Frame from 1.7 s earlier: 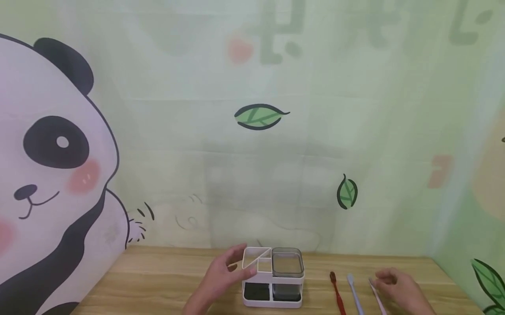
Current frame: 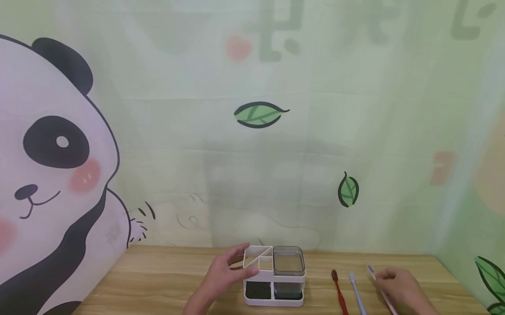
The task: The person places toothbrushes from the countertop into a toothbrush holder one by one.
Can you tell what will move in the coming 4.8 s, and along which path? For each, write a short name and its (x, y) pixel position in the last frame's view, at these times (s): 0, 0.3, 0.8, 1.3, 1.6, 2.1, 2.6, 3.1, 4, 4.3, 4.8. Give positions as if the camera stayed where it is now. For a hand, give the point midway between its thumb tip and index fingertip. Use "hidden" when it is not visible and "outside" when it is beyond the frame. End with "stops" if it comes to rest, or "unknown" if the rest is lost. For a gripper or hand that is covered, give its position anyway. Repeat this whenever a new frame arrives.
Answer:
pink toothbrush: (385, 297) (384, 294) (379, 286) (371, 279) (359, 271) (336, 253) (308, 241) (292, 233) (273, 233) (271, 238) (268, 247)
right hand: (362, 271) (361, 263) (358, 251) (354, 243) (344, 238) (326, 222) (304, 213) (289, 210) (272, 212) (268, 215) (263, 224)

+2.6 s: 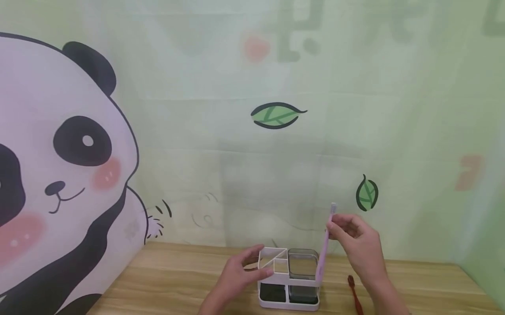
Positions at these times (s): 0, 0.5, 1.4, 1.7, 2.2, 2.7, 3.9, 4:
pink toothbrush: (325, 245) (308, 236) (289, 236) (286, 240) (282, 249) (280, 258) (277, 262) (277, 262)
right hand: (320, 216) (305, 213) (287, 214) (283, 217) (277, 225) (274, 232) (272, 238) (271, 237)

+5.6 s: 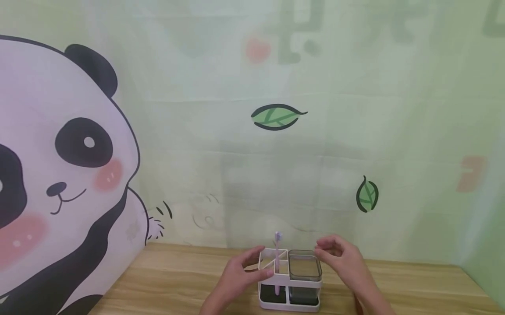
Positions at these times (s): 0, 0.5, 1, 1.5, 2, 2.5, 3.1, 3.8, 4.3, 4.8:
right hand: (308, 240) (326, 244) (342, 244) (350, 248) (358, 259) (364, 270) (365, 281) (361, 287) unknown

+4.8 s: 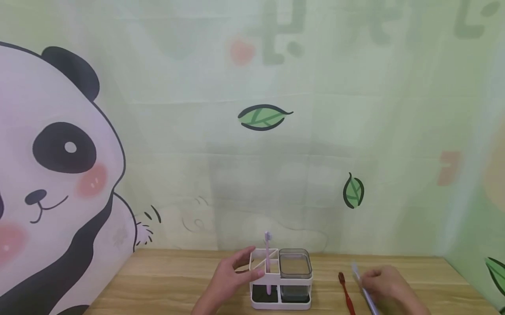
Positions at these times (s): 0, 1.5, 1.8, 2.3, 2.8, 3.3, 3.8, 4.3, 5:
light blue toothbrush: (366, 295) (337, 258) (326, 249) (309, 241) (295, 235) (285, 240) (279, 250) (277, 258) (276, 262)
right hand: (350, 272) (327, 230) (320, 223) (306, 216) (296, 213) (284, 218) (276, 227) (273, 234) (272, 238)

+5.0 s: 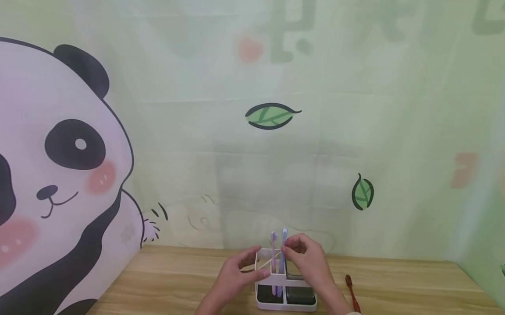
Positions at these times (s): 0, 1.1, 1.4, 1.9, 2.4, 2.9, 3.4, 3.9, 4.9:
right hand: (278, 238) (277, 240) (283, 237) (302, 237) (320, 242) (332, 246) (337, 255) (341, 265) (341, 279)

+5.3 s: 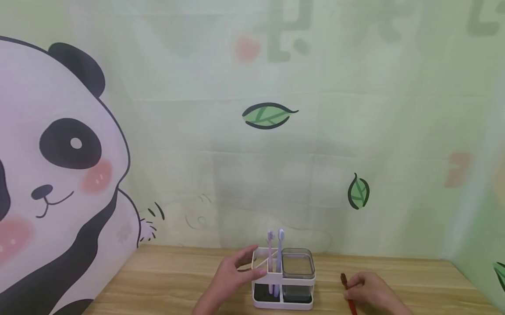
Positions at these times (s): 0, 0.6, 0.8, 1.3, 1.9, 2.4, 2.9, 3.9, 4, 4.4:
red toothbrush: (351, 300) (352, 302) (353, 300) (354, 289) (350, 277) (338, 257) (316, 239) (289, 244) (288, 246) (283, 251)
right hand: (336, 281) (336, 284) (336, 282) (335, 264) (335, 246) (332, 231) (316, 217) (290, 223) (289, 224) (283, 229)

